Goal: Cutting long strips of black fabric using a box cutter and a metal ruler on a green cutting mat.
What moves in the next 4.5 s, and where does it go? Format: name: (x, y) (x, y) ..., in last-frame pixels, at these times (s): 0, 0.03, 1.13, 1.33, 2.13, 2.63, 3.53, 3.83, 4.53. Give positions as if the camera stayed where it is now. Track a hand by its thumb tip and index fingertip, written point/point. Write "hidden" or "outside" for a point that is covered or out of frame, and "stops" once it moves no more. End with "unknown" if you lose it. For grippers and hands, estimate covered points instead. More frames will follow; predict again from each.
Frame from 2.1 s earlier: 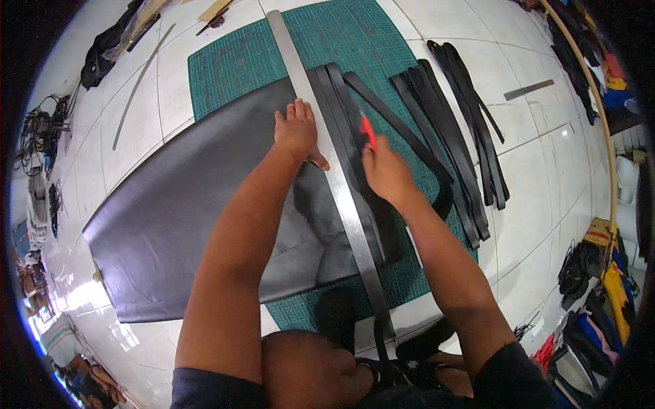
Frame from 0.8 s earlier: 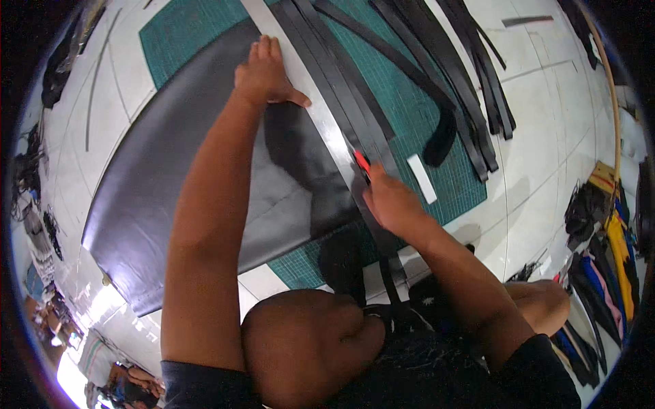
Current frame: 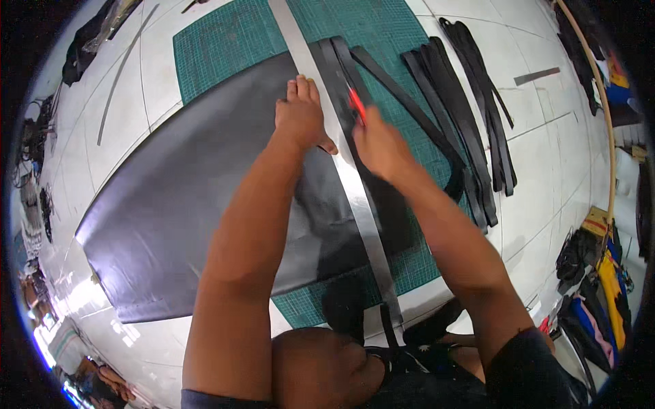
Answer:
red box cutter: (357, 103) (348, 87) (374, 225) (403, 292) (310, 56) (336, 109) (432, 227) (431, 234) (416, 230)
bunch of flat black fabric strips: (360, 128) (360, 128) (360, 128) (360, 128) (360, 128) (360, 128) (370, 152) (372, 145) (366, 137)
left hand: (329, 154)/(307, 78) (328, 154)/(305, 79) (318, 152)/(298, 79) (325, 149)/(306, 74) (323, 158)/(304, 83) (324, 156)/(302, 80) (324, 79)/(314, 54) (321, 45)/(309, 37) (334, 27)/(321, 19)
right hand: (359, 130)/(369, 120) (348, 116)/(359, 108) (376, 252)/(386, 237) (405, 310)/(413, 298) (305, 83)/(325, 69) (341, 140)/(348, 126) (422, 241)/(428, 239) (421, 245)/(427, 244) (410, 242)/(416, 236)

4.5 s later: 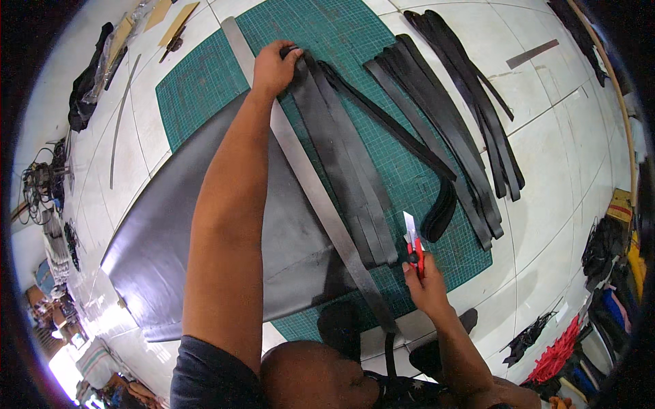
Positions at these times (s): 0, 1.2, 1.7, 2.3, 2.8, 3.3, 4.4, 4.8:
red box cutter: (414, 251) (521, 200) (543, 171) (530, 166) (526, 165) (527, 170) (504, 182) (506, 190)
right hand: (407, 265)/(415, 256) (517, 221)/(526, 208) (531, 178)/(533, 178) (511, 172)/(525, 174) (508, 173)/(522, 175) (505, 186)/(525, 177) (491, 208)/(514, 183) (493, 213)/(514, 192)

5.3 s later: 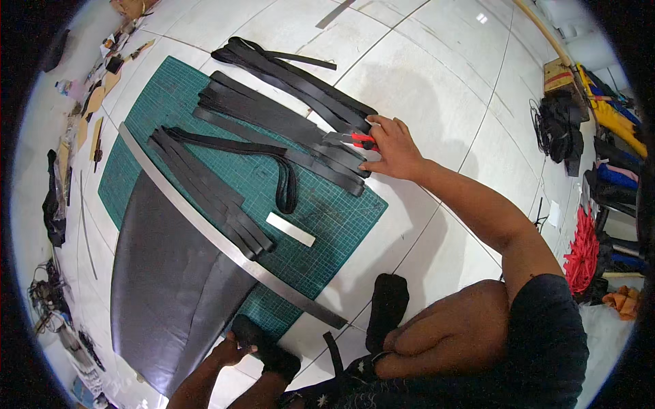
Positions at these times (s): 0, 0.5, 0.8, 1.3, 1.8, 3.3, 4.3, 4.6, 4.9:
red box cutter: (360, 140) (354, 154) (357, 151) (332, 187) (301, 191) (350, 214) (296, 281) (296, 289) (292, 289)
long metal ruler: (205, 229) (205, 229) (205, 229) (205, 229) (205, 229) (205, 229) (201, 202) (204, 207) (208, 208)
left hand: (256, 349)/(231, 336) (255, 349)/(231, 338) (256, 348)/(232, 334) (259, 346)/(238, 331) (251, 309)/(237, 293) (185, 227)/(176, 205) (161, 182)/(152, 170) stops
right hand: (364, 167)/(372, 132) (361, 177)/(371, 147) (358, 181)/(369, 147) (342, 194)/(337, 173) (317, 205)/(304, 184) (358, 231)/(355, 209) (288, 295)/(295, 277) (291, 301)/(296, 284) (284, 298)/(294, 284)

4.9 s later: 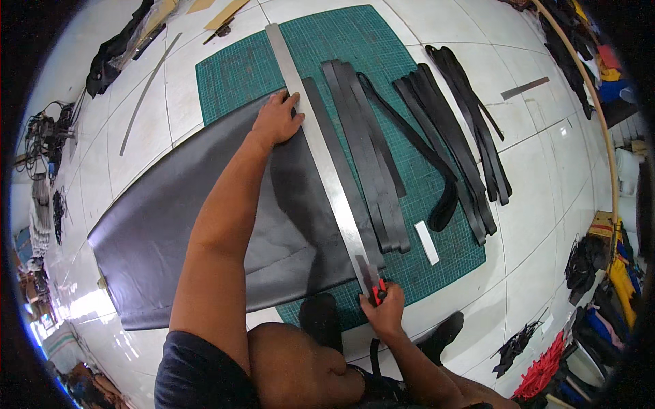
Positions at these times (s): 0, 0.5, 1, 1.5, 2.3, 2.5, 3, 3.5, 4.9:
red box cutter: (379, 290) (438, 239) (428, 169) (335, 79) (330, 83) (329, 84) (343, 71) (421, 244) (399, 274)
long metal ruler: (326, 169) (331, 171) (331, 171) (331, 171) (316, 142) (336, 184) stops
small white rectangular template: (427, 242) (426, 240) (394, 180) (319, 102) (314, 100) (313, 100) (323, 92) (390, 248) (381, 274)
left hand: (299, 116)/(295, 93) (306, 134)/(295, 93) (307, 151)/(293, 94) (310, 155)/(297, 96) (309, 157)/(294, 97) (308, 156)/(294, 97) (307, 153)/(293, 97) (301, 145)/(291, 91) (300, 139)/(289, 88)
right hand: (366, 295)/(383, 287) (423, 245)/(438, 243) (395, 176)/(414, 170) (317, 96)/(338, 87) (314, 98)/(336, 92) (314, 98)/(335, 90) (318, 89)/(342, 83) (393, 248)/(403, 243) (376, 275)/(392, 272)

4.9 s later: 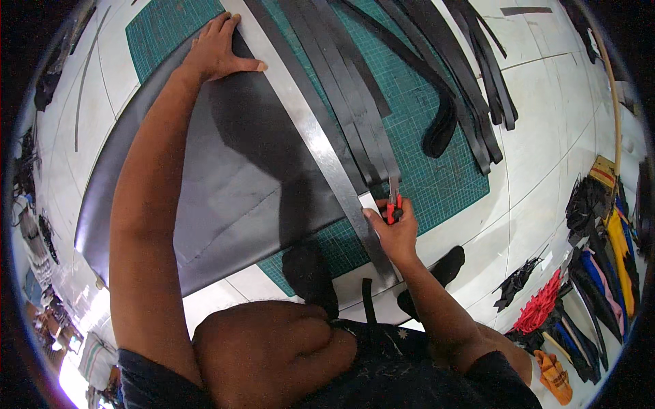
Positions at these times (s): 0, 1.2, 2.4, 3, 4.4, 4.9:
red box cutter: (394, 208) (278, 18) (344, 149) (391, 177) (382, 222) (323, 42)
small white rectangular template: (372, 213) (408, 221) stops
left hand: (257, 65)/(235, 13) (289, 105)/(256, 39) (287, 106)/(254, 35) (284, 105)/(251, 36) (289, 99)/(256, 30) (292, 103)/(261, 35)
right hand: (367, 211)/(385, 206) (282, 47)/(299, 38) (352, 182)/(361, 164) (393, 204)/(401, 190) (388, 247)/(397, 233) (324, 69)/(338, 60)

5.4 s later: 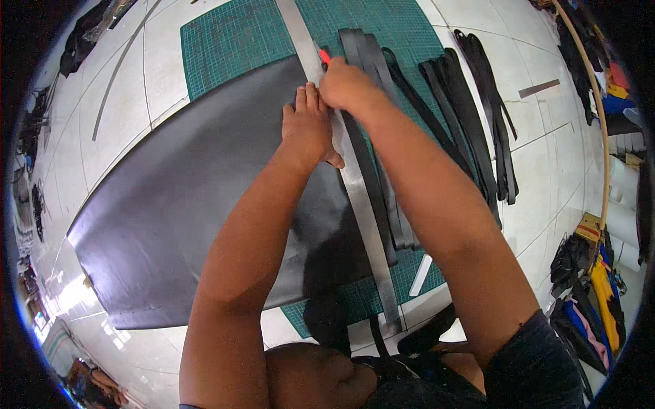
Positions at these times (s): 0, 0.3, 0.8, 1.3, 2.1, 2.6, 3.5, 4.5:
red box cutter: (324, 57) (334, 84) (405, 304) (393, 287) (378, 284) (380, 280) (461, 255) (342, 58)
long metal ruler: (349, 170) (349, 170) (349, 170) (349, 170) (330, 157) (326, 151) (330, 153) hidden
small white rectangular template: (421, 275) (421, 275) (421, 275) (421, 275) (421, 275) (421, 275) (442, 269) (322, 82)
left hand: (332, 165)/(317, 89) (334, 164)/(316, 88) (328, 158)/(311, 82) (328, 162)/(310, 85) (322, 157)/(302, 91) (318, 153)/(307, 88) (323, 140)/(301, 84) unknown
right hand: (320, 83)/(336, 71) (339, 117)/(345, 105) (408, 319)/(414, 308) (379, 304)/(396, 292) (367, 298)/(382, 283) (365, 294)/(380, 285) (433, 255)/(448, 249) (320, 80)/(337, 76)

